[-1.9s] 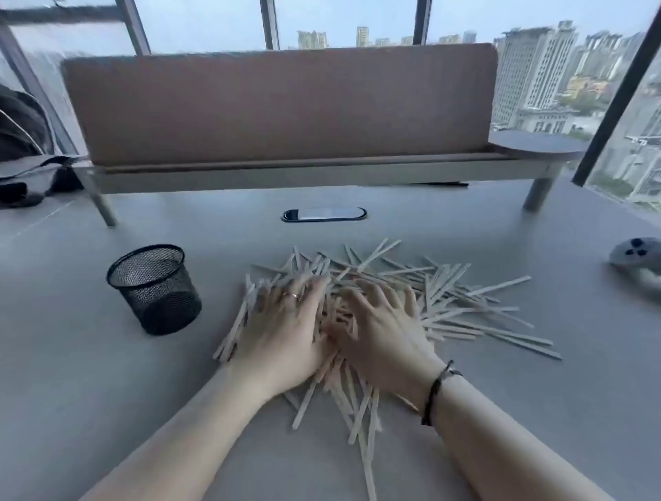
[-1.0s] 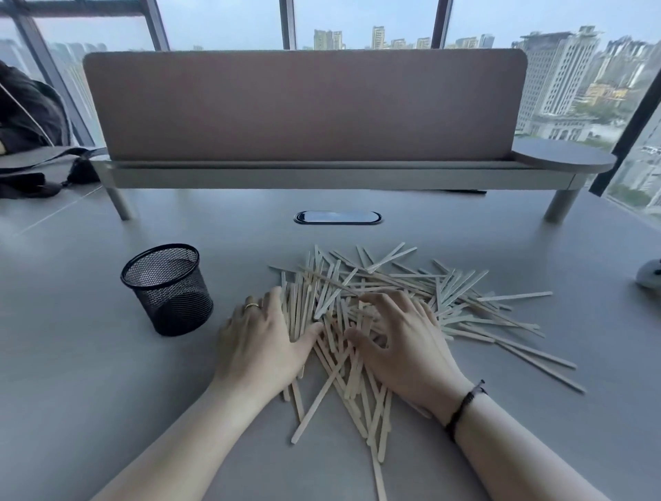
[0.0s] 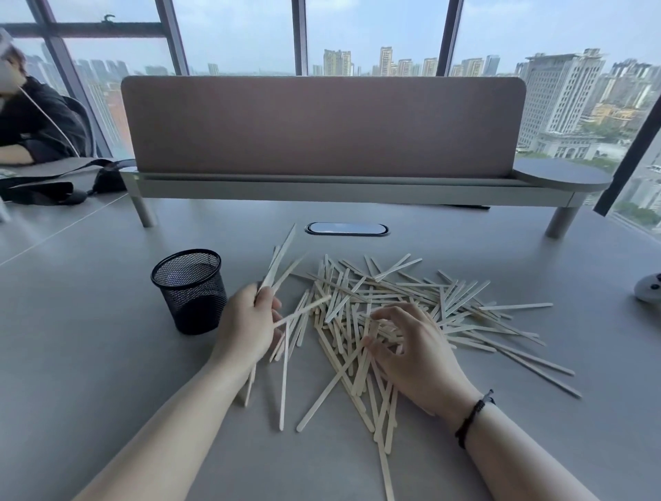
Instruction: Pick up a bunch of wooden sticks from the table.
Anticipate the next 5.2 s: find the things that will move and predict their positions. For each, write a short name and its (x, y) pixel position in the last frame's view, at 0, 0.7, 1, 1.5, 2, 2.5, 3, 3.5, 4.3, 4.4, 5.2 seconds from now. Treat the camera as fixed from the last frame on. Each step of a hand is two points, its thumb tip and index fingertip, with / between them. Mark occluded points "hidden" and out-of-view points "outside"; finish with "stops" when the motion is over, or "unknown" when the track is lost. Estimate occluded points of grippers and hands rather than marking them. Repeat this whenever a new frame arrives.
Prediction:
bunch of wooden sticks: (265, 287) (223, 251) (245, 256) (265, 291) (275, 302) (256, 290) (330, 378) (327, 367) (291, 319) (289, 320) (299, 317)
bunch of wooden sticks: (358, 364) (358, 364) (358, 364) (358, 364) (361, 377) (375, 347) (375, 337) (376, 325) (372, 321) (368, 321) (353, 329)
left hand: (263, 287)/(274, 308) (247, 247)/(237, 296) (268, 256)/(252, 303) (295, 283)/(271, 324) (303, 282)/(276, 331) (290, 275)/(255, 314) (344, 388)/(321, 386) (331, 375)/(321, 375) (332, 310)/(323, 318) (336, 311)/(328, 303) (339, 301)/(313, 344)
right hand: (365, 336)/(370, 315) (367, 332)/(371, 309) (370, 330)/(375, 307) (329, 384)/(338, 343) (322, 406)/(329, 361) (348, 353)/(378, 303) (361, 341)/(376, 340) (374, 327)/(391, 330) (370, 328)/(386, 333) (367, 328)/(381, 332) (337, 337)/(366, 339)

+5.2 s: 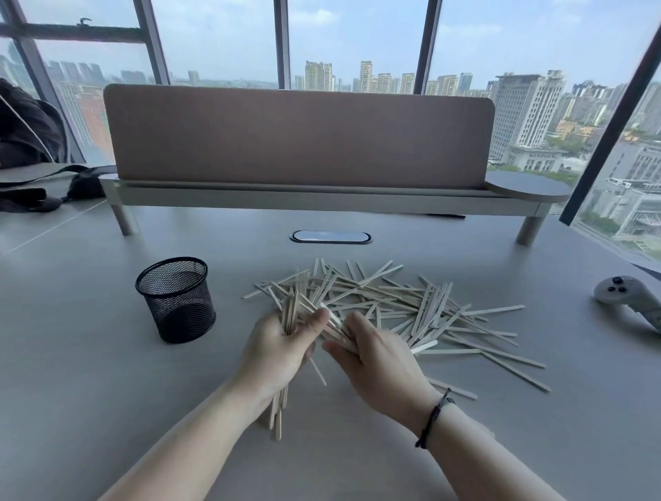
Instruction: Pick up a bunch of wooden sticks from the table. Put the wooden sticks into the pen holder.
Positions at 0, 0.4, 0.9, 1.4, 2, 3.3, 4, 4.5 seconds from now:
bunch of wooden sticks: (287, 322) (266, 311) (245, 326) (264, 324) (267, 327) (277, 323) (158, 254) (155, 264)
bunch of wooden sticks: (341, 331) (334, 298) (343, 290) (401, 261) (399, 235) (357, 317) (288, 252) (183, 256)
left hand: (326, 305)/(300, 349) (301, 283)/(304, 319) (247, 276)/(246, 313) (269, 276)/(267, 321) (275, 277)/(271, 324) (316, 306)/(294, 348) (152, 185)/(129, 243) (152, 194)/(158, 231)
right hand: (324, 341)/(351, 342) (312, 299)/(344, 322) (333, 298)/(359, 315) (382, 256)/(384, 285) (368, 214)/(382, 272) (319, 300)/(350, 337) (244, 225)/(281, 264) (160, 190)/(175, 220)

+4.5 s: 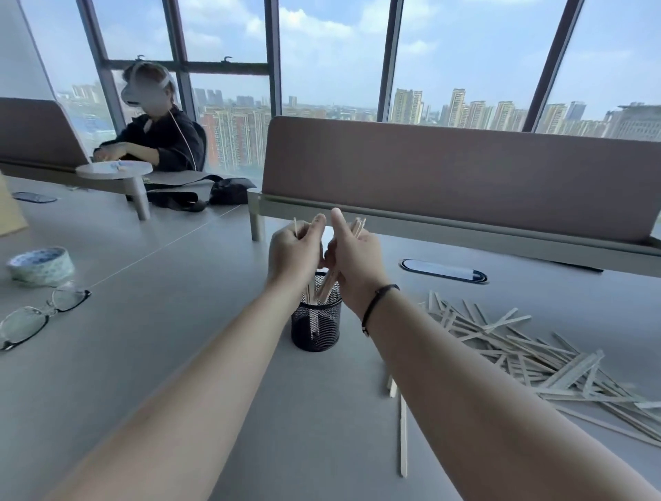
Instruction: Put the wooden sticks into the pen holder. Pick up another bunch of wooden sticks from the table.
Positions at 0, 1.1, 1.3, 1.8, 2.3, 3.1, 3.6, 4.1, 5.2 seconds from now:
bunch of wooden sticks: (308, 277) (305, 291) stops
bunch of wooden sticks: (333, 274) (331, 296) stops
bunch of wooden sticks: hidden (454, 373) (456, 386) (448, 381) (426, 367) (418, 362) (411, 355) (405, 349) (398, 324)
bunch of wooden sticks: hidden (615, 393) (615, 393) (589, 384) (574, 394) (572, 401) (583, 403) (585, 400) (566, 390)
left hand: (320, 216)/(318, 248) (478, 386)/(448, 346) (479, 386)/(453, 353) (473, 409)/(455, 350) (429, 376)/(413, 346) (405, 370)/(396, 366) (394, 366)/(389, 351) (403, 341)/(392, 353) (435, 316)/(387, 353)
right hand: (330, 214)/(339, 241) (501, 440)/(507, 374) (483, 424)/(484, 366) (530, 388)/(531, 351) (502, 386)/(519, 366) (502, 365)/(532, 387) (516, 365)/(549, 394) (522, 368)/(550, 394) (509, 349)/(548, 390)

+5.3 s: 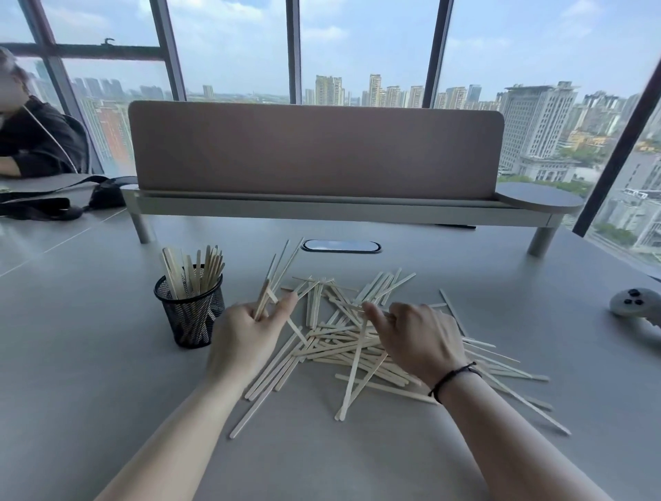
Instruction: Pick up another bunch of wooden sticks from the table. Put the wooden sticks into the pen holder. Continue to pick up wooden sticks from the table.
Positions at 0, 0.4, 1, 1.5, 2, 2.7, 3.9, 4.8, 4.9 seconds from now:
bunch of wooden sticks: (264, 302) (240, 293) (267, 295) (264, 310) (292, 324) (281, 334) (170, 276) hidden hidden
bunch of wooden sticks: (408, 331) (391, 307) (333, 298) (347, 270) (349, 321) (345, 338) (170, 271) hidden hidden
left hand: (296, 293)/(255, 339) (281, 298)/(249, 328) (291, 287)/(276, 330) (305, 299)/(271, 331) (323, 308)/(318, 353) (316, 307)/(287, 337) (157, 211)/(166, 226) (340, 343)/(316, 312) (353, 354)/(329, 315)
right hand: (366, 304)/(406, 333) (334, 273)/(380, 306) (299, 262)/(336, 313) (312, 254)/(352, 290) (319, 288)/(335, 331) (314, 295)/(342, 333) (177, 230)/(172, 247) (352, 385)/(357, 330) (351, 373)/(354, 333)

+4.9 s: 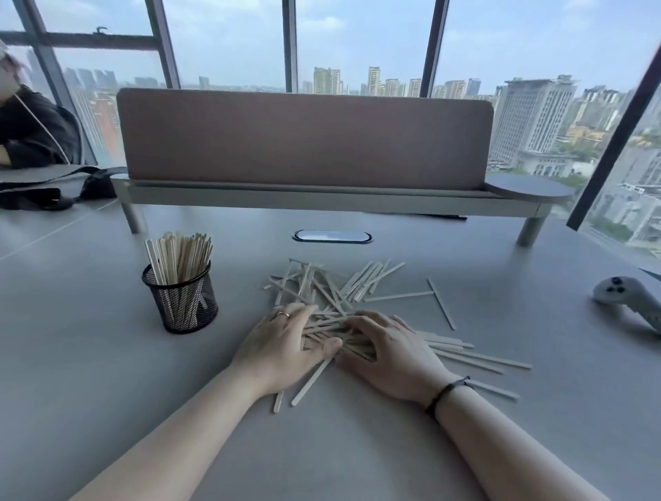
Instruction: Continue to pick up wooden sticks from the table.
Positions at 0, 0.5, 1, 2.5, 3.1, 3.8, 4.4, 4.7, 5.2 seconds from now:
bunch of wooden sticks: (308, 341) (296, 340) (286, 335) (292, 313) (260, 298) (234, 296) (248, 309) (238, 307) (234, 307)
left hand: (338, 338)/(316, 302) (310, 350)/(316, 325) (300, 342)/(282, 335) (280, 319)/(282, 324) (253, 301)/(274, 302) (267, 276)/(242, 321) (275, 282)/(250, 323) (265, 272)/(238, 315) (254, 269)/(237, 316)
right hand: (336, 356)/(340, 319) (333, 358)/(343, 315) (332, 357)/(344, 314) (337, 351)/(344, 323) (336, 346)/(341, 320) (328, 346)/(337, 335) (297, 339)/(335, 334) (297, 339)/(338, 341) (295, 335)/(346, 344)

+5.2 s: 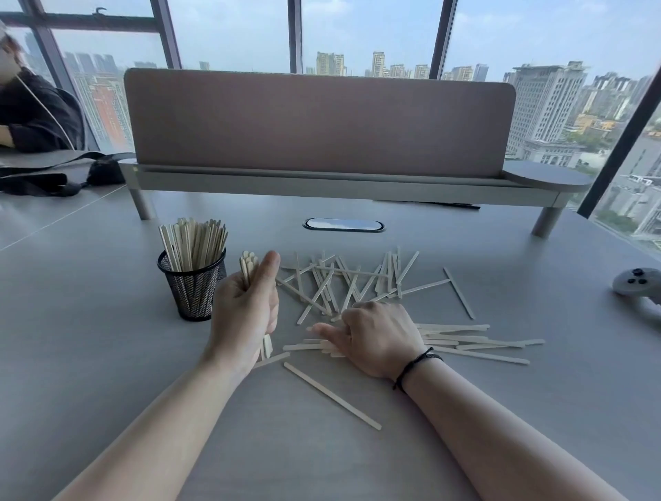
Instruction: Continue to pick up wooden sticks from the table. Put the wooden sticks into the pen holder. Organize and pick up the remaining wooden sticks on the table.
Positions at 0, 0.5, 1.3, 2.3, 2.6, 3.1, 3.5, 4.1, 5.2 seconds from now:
bunch of wooden sticks: (254, 294) (250, 292) (252, 295) (251, 294) (257, 297) (257, 293) (262, 293) (202, 250) (177, 260)
bunch of wooden sticks: (393, 336) (384, 329) (379, 334) (349, 291) (370, 226) (361, 255) (358, 284) (291, 252) (195, 258)
left hand: (275, 256)/(257, 304) (270, 250)/(252, 298) (270, 253)/(258, 299) (271, 252)/(255, 296) (288, 257)/(262, 301) (283, 264)/(257, 302) (290, 264)/(267, 313) (214, 198)/(179, 241) (319, 390)/(325, 318)
right hand: (313, 324)/(364, 334) (318, 327)/(367, 325) (314, 349)/(354, 331) (313, 295)/(362, 298) (324, 206)/(371, 247) (331, 226)/(360, 268) (323, 263)/(350, 298) (270, 202)/(295, 235) (339, 314)/(341, 292)

